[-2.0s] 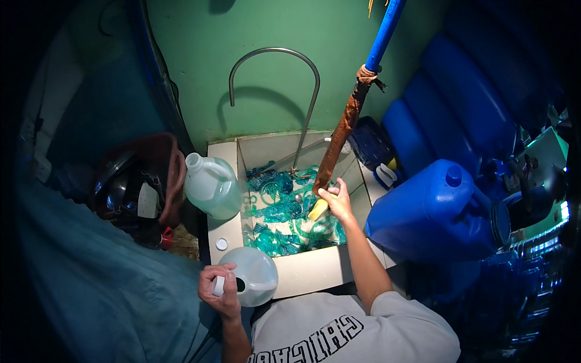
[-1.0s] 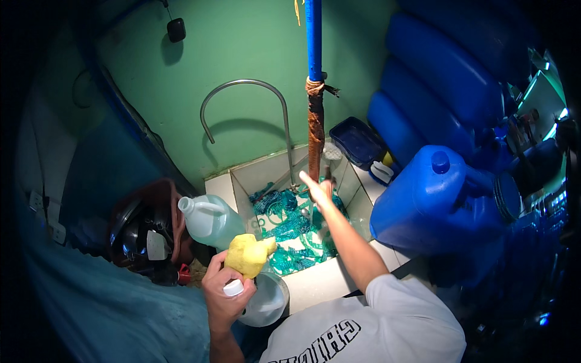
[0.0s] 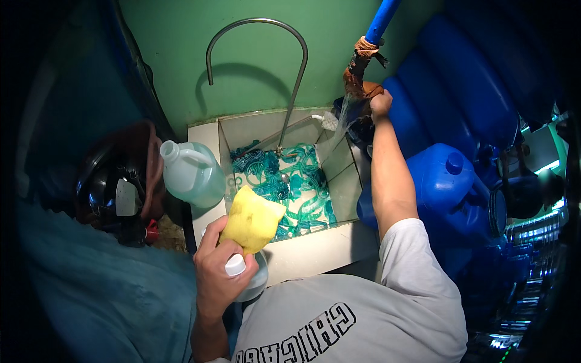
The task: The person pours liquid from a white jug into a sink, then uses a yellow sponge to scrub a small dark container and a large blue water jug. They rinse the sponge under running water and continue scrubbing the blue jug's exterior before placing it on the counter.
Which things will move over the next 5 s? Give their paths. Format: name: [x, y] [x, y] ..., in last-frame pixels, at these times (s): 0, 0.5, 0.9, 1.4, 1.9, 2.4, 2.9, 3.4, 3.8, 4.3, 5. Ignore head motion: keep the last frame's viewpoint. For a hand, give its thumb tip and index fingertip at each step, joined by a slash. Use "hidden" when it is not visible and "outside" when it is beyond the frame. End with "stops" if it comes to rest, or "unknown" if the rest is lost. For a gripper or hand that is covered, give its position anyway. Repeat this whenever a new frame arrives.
yellow sponge: [252, 219] [253, 217] [253, 216] [253, 216] [253, 215] [253, 214] [253, 214] [250, 214] [245, 215] [235, 214] [232, 212]
white screw cap: [235, 265] [236, 265] [236, 265] [236, 265] [236, 265] [235, 265] [235, 264] [229, 263] [222, 262] [213, 261] [210, 259]
brown cloth pipe sleeve: [358, 83] [359, 80] [358, 81] [357, 81] [356, 82] [356, 85] [333, 112] [328, 106] [334, 99] [369, 89] [355, 91]
left hand: [249, 257]/[240, 250] [249, 256]/[240, 251] [250, 255]/[241, 250] [249, 255]/[240, 251] [249, 256]/[240, 251] [249, 255]/[239, 251] [249, 255]/[239, 251] [245, 255]/[235, 250] [240, 255]/[231, 250] [231, 253]/[222, 251] [229, 251]/[221, 252]
right hand: [372, 85]/[373, 88] [378, 78]/[379, 81] [376, 80]/[378, 83] [372, 82]/[375, 84] [372, 82]/[377, 83] [370, 89]/[373, 88] [317, 152]/[309, 151] [307, 146]/[297, 148] [315, 149]/[302, 139] [345, 98]/[353, 101] [308, 123]/[315, 125]

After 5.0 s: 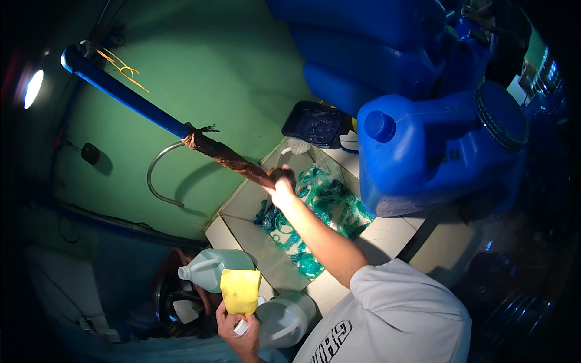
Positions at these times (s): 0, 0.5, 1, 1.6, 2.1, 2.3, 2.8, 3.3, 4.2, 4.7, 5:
yellow sponge: [241, 290] [240, 291] [239, 291] [239, 291] [240, 290] [241, 290] [230, 287] [222, 291] [235, 300] [247, 286] [252, 284]
translucent white gallon jug: [286, 320] [286, 320] [286, 320] [286, 320] [286, 320] [286, 320] [286, 320] [278, 324] [300, 216] [299, 196] [290, 189]
white screw cap: [241, 328] [240, 328] [241, 328] [241, 329] [242, 327] [244, 328] [246, 324] [239, 324] [247, 335] [252, 321] [256, 319]
brown cloth pipe sleeve: [232, 161] [241, 144] [232, 159] [239, 140] [234, 158] [238, 150] [229, 160] stops
left hand: [252, 316]/[246, 320] [251, 317]/[245, 320] [251, 317]/[244, 320] [251, 316]/[244, 320] [252, 317]/[245, 320] [254, 317]/[246, 319] [251, 312]/[244, 315] [242, 311]/[240, 314] [252, 321]/[250, 325] [259, 308]/[258, 308] [259, 304]/[255, 299]
right hand: [273, 170]/[283, 164] [280, 101]/[290, 95] [274, 169]/[285, 163] [278, 93]/[281, 87] [273, 165]/[277, 159] [282, 119]/[289, 112] [311, 186]/[302, 193] [304, 326]/[299, 321] [304, 216]/[307, 195] [313, 173]/[311, 169] [310, 160]/[309, 165]

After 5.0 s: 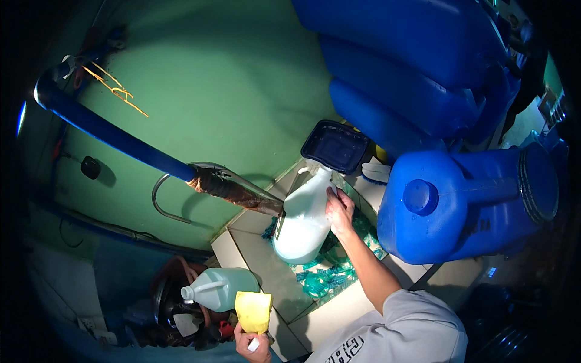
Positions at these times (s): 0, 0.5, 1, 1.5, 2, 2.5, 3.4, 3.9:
yellow sponge: [253, 311] [264, 305] [272, 302] [275, 300] [276, 301] [280, 300] [258, 325] [193, 336]
translucent white gallon jug: [303, 221] [298, 215] [295, 212] [296, 210] [294, 210] [293, 211] [299, 271] [248, 335]
white screw cap: [253, 345] [261, 338] [266, 335] [267, 333] [269, 333] [272, 332] [257, 358] outside
left hand: [258, 331]/[255, 327] [268, 323]/[260, 316] [275, 321]/[264, 312] [277, 322]/[272, 315] [279, 322]/[276, 318] [282, 323]/[280, 320] [267, 348]/[264, 349] outside
right hand: [327, 189]/[326, 194] [326, 180]/[326, 185] [325, 176]/[326, 185] [326, 173]/[327, 185] [327, 174]/[324, 181] [327, 175]/[328, 185] [313, 257]/[310, 232] [254, 325]/[243, 310]

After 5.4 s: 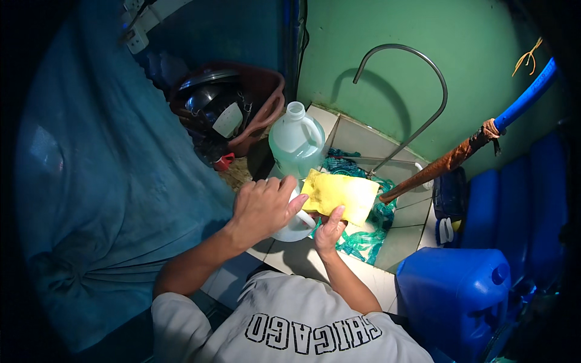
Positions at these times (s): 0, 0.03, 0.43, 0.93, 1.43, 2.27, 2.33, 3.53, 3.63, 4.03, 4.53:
yellow sponge: [340, 196] [340, 196] [347, 199] [332, 199] [325, 202] [328, 196] [326, 195] [387, 120] [384, 116] [378, 109] [313, 201]
translucent white gallon jug: [294, 222] [294, 222] [291, 221] [289, 218] [286, 214] [290, 217] [290, 213] [338, 113] [336, 109] [328, 97] [326, 99]
white screw cap: hidden hidden [278, 197] [294, 201] [290, 202] [296, 202] [297, 201] [354, 89] [350, 84] [334, 69] [335, 68]
white screw cap: hidden hidden hidden hidden hidden hidden hidden [269, 182] [269, 197] [272, 204] [272, 207]
left hand: [302, 200]/[284, 193] [301, 201]/[283, 194] [295, 215]/[293, 196] [298, 212]/[282, 193] [281, 216]/[287, 200] [299, 233]/[302, 210] [294, 220]/[290, 196] [277, 180]/[263, 160] [273, 204]/[266, 182] [270, 213]/[272, 197] [292, 215]/[280, 205]
right hand: [340, 208]/[329, 193] [340, 208]/[328, 193] [343, 211]/[328, 194] [321, 210]/[308, 204] [309, 212]/[305, 204] [312, 205]/[303, 206] [312, 204]/[304, 203] [380, 122]/[361, 126] [378, 119]/[356, 122] [372, 111]/[351, 102] [315, 206]/[312, 196]

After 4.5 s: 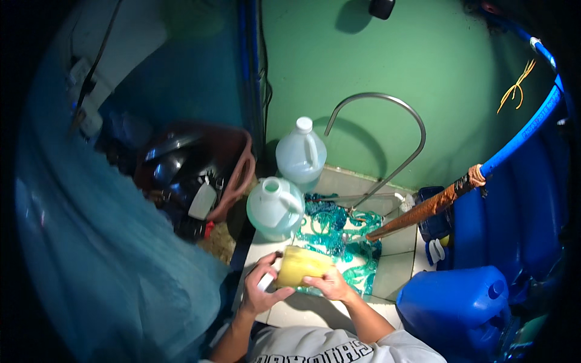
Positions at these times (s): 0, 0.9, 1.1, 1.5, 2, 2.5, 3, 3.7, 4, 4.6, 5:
yellow sponge: [304, 267] [236, 294] [238, 296] [229, 299] [227, 300] [234, 297] [239, 298] [269, 297] [311, 279] [312, 253] [287, 220]
translucent gallon jug of green liquid: [276, 209] [278, 224] [279, 230] [281, 230] [278, 226] [273, 224] [273, 227] [277, 226] [277, 226] [277, 226] [267, 234]
white screw cap: [265, 281] [216, 305] [219, 307] [210, 313] [210, 315] [216, 310] [220, 310] [241, 304] [282, 295] [261, 208] [257, 214]
left hand: [286, 284]/[273, 277] [235, 299]/[221, 300] [239, 302]/[223, 301] [230, 306]/[216, 306] [229, 307]/[214, 307] [236, 305]/[221, 304] [239, 305]/[225, 304] [265, 305]/[250, 299] [292, 290]/[284, 281] [276, 211]/[257, 201] [268, 217]/[267, 200]
right hand: [307, 271]/[302, 261] [270, 208]/[279, 202] [271, 216]/[280, 208] [277, 216]/[281, 206] [273, 215]/[278, 204] [269, 221]/[272, 207] [266, 215]/[273, 207] [273, 231]/[283, 185] [307, 297]/[318, 260] [315, 268]/[312, 248] [303, 224]/[284, 204]

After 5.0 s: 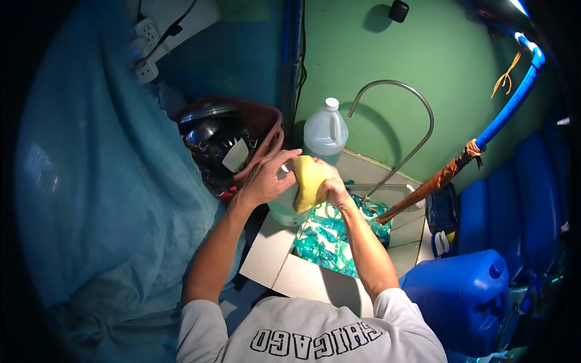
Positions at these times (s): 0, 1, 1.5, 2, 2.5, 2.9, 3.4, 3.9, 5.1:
yellow sponge: [309, 182] [309, 171] [303, 179] [330, 198] [359, 223] [381, 228] [358, 243] [352, 234] [406, 255]
translucent gallon jug of green liquid: [287, 201] [283, 200] [283, 200] [271, 222] [315, 244] [318, 233] [295, 237] [290, 229] [359, 205]
white screw cap: [286, 167] [294, 170] [287, 176] [290, 194] [385, 244] [365, 199] [322, 202] [346, 212] hidden
left hand: [294, 174]/[296, 158] [294, 172]/[288, 164] [288, 183]/[287, 169] [258, 215]/[283, 210] [298, 229]/[296, 207] [285, 230]/[310, 229] [285, 232]/[308, 233] [253, 215]/[281, 207] [337, 178]/[345, 153]
right hand: [323, 187]/[308, 169] [319, 173]/[313, 165] [299, 176]/[303, 171] [336, 184]/[332, 178] [359, 236]/[346, 226] [395, 226]/[387, 212] [356, 248]/[371, 219] [351, 251]/[372, 212] [418, 261]/[419, 234]

